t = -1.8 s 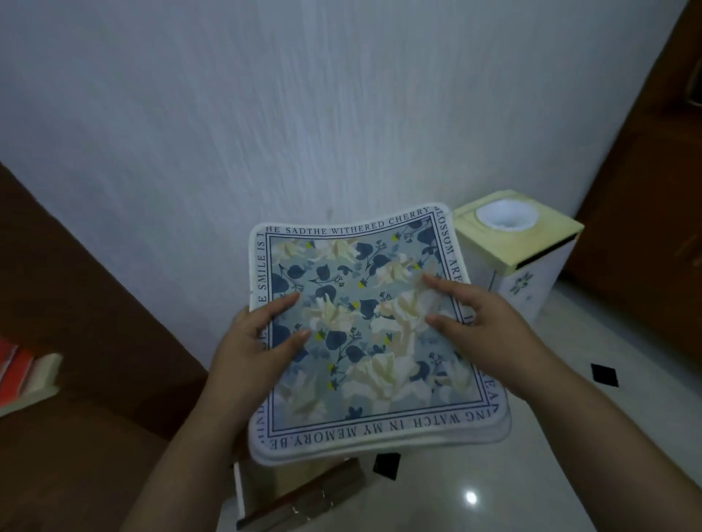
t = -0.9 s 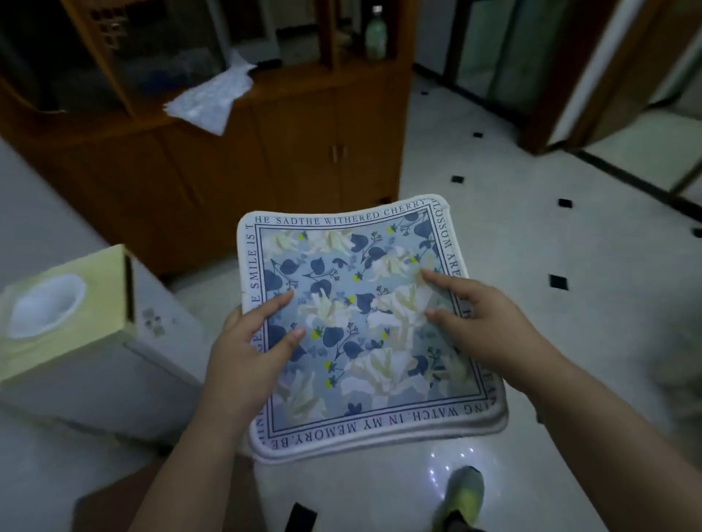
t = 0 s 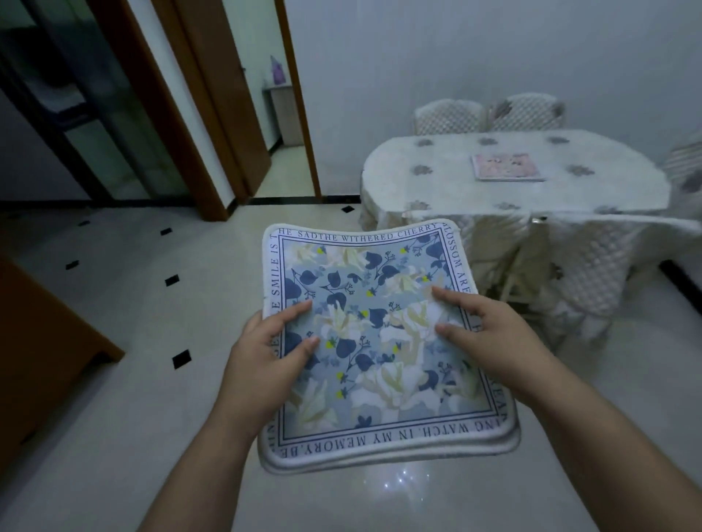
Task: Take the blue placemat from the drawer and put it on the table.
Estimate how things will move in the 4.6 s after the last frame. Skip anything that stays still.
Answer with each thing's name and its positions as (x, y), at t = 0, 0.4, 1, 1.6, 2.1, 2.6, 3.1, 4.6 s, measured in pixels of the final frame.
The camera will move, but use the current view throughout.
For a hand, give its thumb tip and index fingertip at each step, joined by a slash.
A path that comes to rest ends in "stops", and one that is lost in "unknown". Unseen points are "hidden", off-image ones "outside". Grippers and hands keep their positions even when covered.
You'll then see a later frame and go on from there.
blue floral placemat: (378, 335) (451, 287) (496, 209) (565, 162) (576, 145) (563, 136) (535, 126) (511, 155)
stack of floral placemats: (382, 346) (452, 296) (496, 216) (565, 167) (577, 150) (564, 140) (536, 129) (512, 158)
left hand: (317, 338)/(310, 300) (396, 279)/(394, 248) (456, 200)/(460, 179) (527, 151)/(529, 133) (539, 140)/(536, 125) (533, 132)/(531, 118) (507, 126)/(513, 106) (495, 177)/(484, 167)
right hand: (439, 324)/(434, 286) (504, 289)/(505, 255) (541, 216)/(550, 193) (607, 165)/(614, 144) (612, 142)/(611, 125) (596, 135)/(595, 121) (567, 129)/(566, 117) (533, 174)/(540, 168)

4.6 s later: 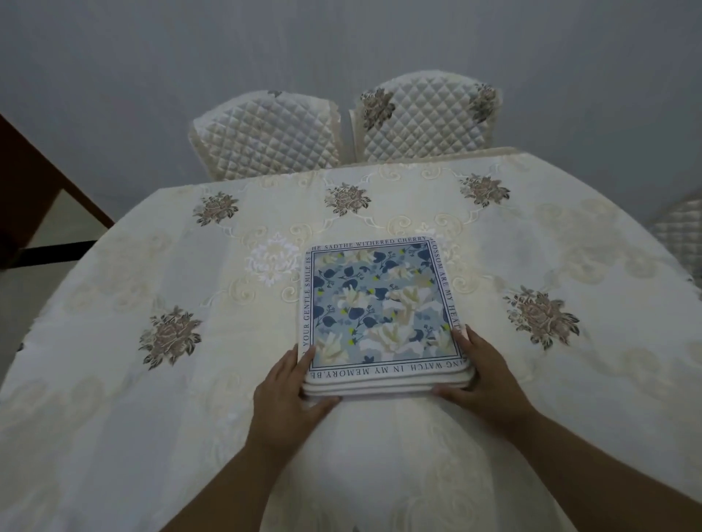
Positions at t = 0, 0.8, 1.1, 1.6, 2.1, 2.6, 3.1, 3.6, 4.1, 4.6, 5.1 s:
blue floral placemat: (378, 304) (377, 300) (378, 304) (364, 300) (374, 302) (389, 353) (380, 475) hidden hidden hidden outside
left hand: (338, 398)/(313, 347) (330, 387)/(305, 350) (320, 385)/(295, 351) (320, 386)/(286, 350) (325, 384)/(291, 351) (320, 402)/(307, 393) (274, 526)/(287, 462) unknown
right hand: (435, 388)/(453, 329) (432, 386)/(451, 334) (434, 389)/(464, 343) (433, 337)/(455, 330) (443, 342)/(451, 338) (465, 409)/(474, 374) outside/(495, 464) unknown

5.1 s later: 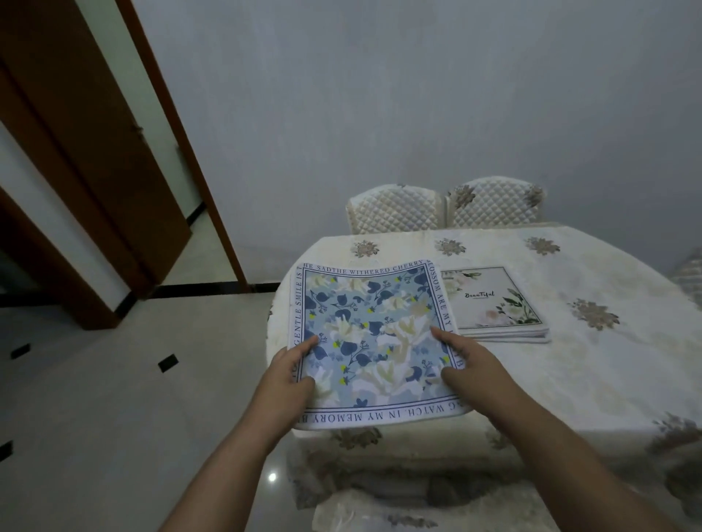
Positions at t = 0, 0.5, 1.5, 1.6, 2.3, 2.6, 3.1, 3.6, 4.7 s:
blue floral placemat: (371, 340) (377, 335) (384, 370) (385, 371) (383, 373) (384, 369) (384, 375) stops
left hand: (304, 380)/(319, 337) (319, 371)/(333, 337) (335, 403)/(343, 377) (335, 404)/(343, 377) (337, 404)/(343, 377) (342, 380)/(336, 355) (374, 341)/(365, 323) (341, 345)/(328, 329) (351, 374)/(345, 353)
right hand: (444, 367)/(434, 327) (441, 365)/(425, 335) (444, 405)/(434, 379) (445, 408)/(435, 381) (405, 374)/(415, 355) (398, 376)/(411, 355) (397, 379)/(411, 357) (398, 380)/(411, 358) (405, 337)/(415, 321)

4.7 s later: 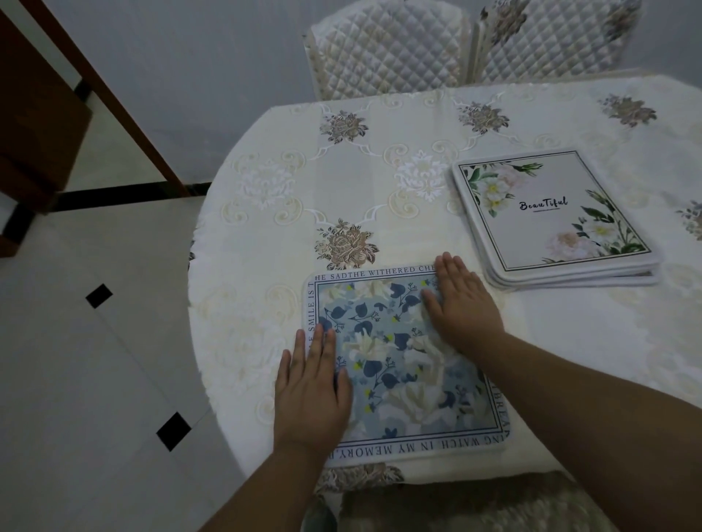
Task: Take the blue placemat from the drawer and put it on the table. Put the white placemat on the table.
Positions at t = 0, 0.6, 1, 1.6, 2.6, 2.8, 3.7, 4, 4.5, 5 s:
white rose placemat with 'BeauTiful' script: (547, 208) (547, 208) (547, 208) (547, 208) (547, 208) (547, 208) (555, 207) (552, 220) (536, 235) (517, 316)
left hand: (342, 370)/(328, 329) (341, 368)/(327, 330) (342, 370)/(328, 331) (409, 412)/(389, 364) (498, 309)/(488, 276) (532, 282)/(518, 256) (550, 253)/(534, 259) (529, 274)/(525, 272) (507, 286)/(496, 279) (479, 341)/(474, 317)
right hand: (428, 290)/(442, 259) (399, 393)/(415, 349) (461, 399)/(476, 355) (469, 397)/(482, 355) (547, 315)/(546, 294) (569, 309)/(572, 284) (607, 307)/(602, 282) (623, 297)/(623, 268) (608, 284)/(606, 290) (616, 358)/(602, 342)

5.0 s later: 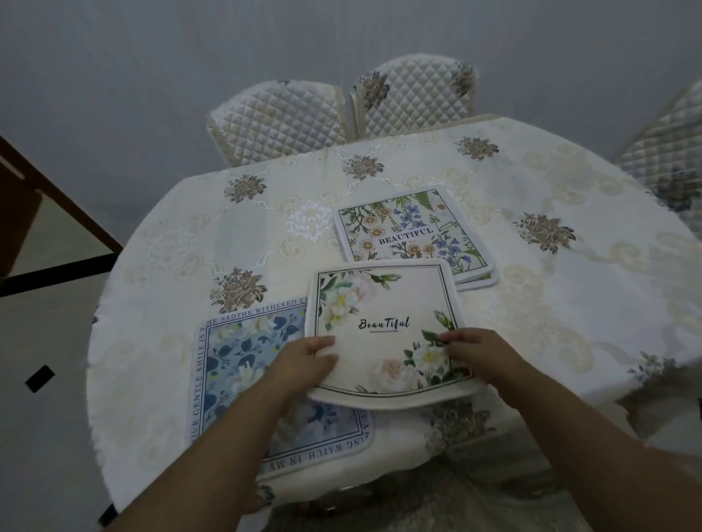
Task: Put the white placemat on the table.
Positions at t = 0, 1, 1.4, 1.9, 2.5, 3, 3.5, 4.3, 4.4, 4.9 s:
white rose placemat with 'BeauTiful' script: (386, 329) outside hidden hidden hidden hidden hidden hidden hidden outside
left hand: (332, 355)/(334, 335) outside/(249, 526) unknown

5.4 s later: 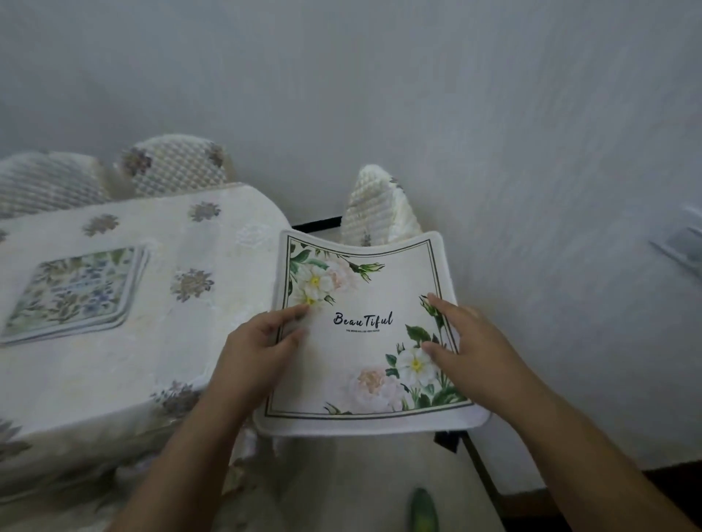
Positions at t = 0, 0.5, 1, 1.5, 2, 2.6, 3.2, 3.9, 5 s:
white rose placemat with 'BeauTiful' script: (365, 329) (322, 285) (265, 235) (238, 224) (238, 241) (241, 252) stops
left hand: (302, 328)/(307, 305) (271, 313)/(266, 289) (223, 258)/(217, 244) (201, 258)/(200, 240) (248, 267)/(231, 259) (252, 282)/(239, 278) (254, 272)/(235, 266) stops
right hand: (425, 339)/(428, 288) (369, 273)/(356, 237) (310, 221)/(289, 197) (281, 201)/(256, 190) (260, 212)/(235, 215) (270, 226)/(246, 223) (258, 242)/(242, 235) (261, 234)/(255, 225) (233, 249)/(228, 236)

